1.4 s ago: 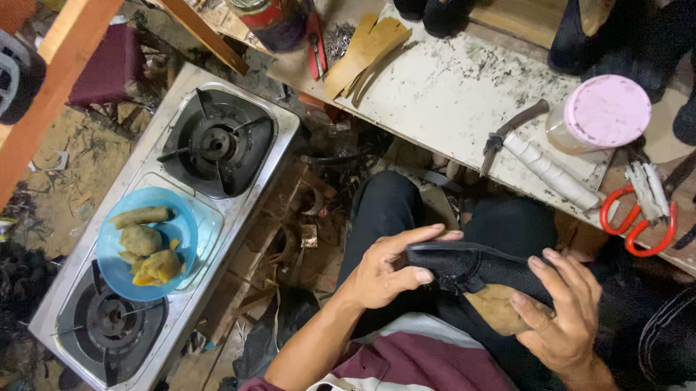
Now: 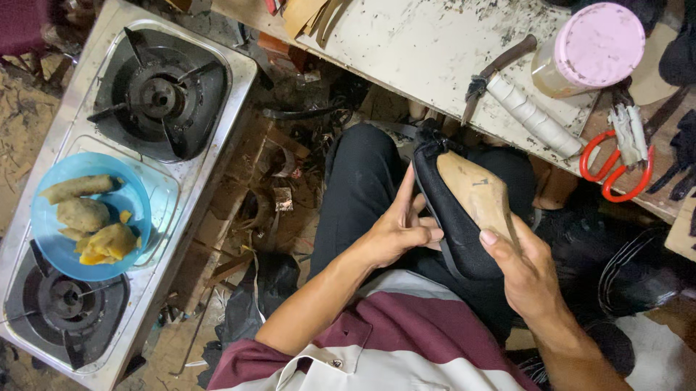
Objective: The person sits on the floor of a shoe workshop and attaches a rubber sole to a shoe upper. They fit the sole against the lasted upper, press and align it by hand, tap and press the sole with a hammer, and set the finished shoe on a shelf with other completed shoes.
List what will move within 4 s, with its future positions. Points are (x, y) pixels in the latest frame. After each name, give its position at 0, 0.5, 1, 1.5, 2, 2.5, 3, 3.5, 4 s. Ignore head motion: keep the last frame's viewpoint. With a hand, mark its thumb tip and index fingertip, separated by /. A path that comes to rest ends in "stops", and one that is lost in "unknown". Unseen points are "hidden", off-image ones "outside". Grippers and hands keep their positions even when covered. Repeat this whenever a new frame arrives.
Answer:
black shoe on a wooden last: (462, 206) (454, 200) (474, 141) outside outside outside outside hidden hidden
left hand: (432, 238)/(418, 157) (421, 235)/(410, 155) (401, 184)/(394, 143) (385, 173)/(392, 159) (390, 163)/(395, 154) (381, 164)/(388, 152) (391, 175)/(393, 164) (430, 242)/(433, 209) (301, 254)/(328, 245)
right hand: (488, 235)/(484, 208) (480, 234)/(473, 208) (504, 175)/(491, 151) outside outside (418, 161)/(417, 132) (455, 205)/(461, 186) (487, 206)/(437, 194) (405, 229)/(394, 207)

